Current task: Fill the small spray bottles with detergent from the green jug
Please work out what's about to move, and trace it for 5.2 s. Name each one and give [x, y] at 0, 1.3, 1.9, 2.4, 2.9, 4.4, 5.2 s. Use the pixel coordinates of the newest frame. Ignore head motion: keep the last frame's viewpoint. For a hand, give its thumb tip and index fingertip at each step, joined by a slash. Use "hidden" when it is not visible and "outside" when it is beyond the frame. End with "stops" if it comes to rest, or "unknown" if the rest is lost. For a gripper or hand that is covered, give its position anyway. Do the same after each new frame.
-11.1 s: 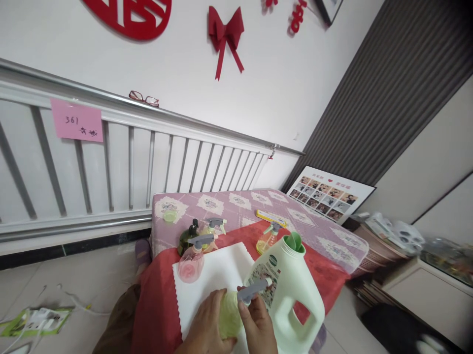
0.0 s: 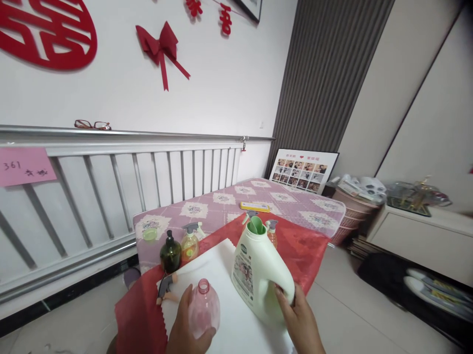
pink bottle: [204, 311] [209, 304] stops
green detergent jug: [259, 273] [290, 291] [292, 292] [293, 293] [290, 292] [289, 289] [288, 288]
left hand: [204, 325]/[189, 287] [208, 326]/[197, 285] stops
right hand: [276, 286]/[278, 283] [271, 259]/[278, 260] unknown

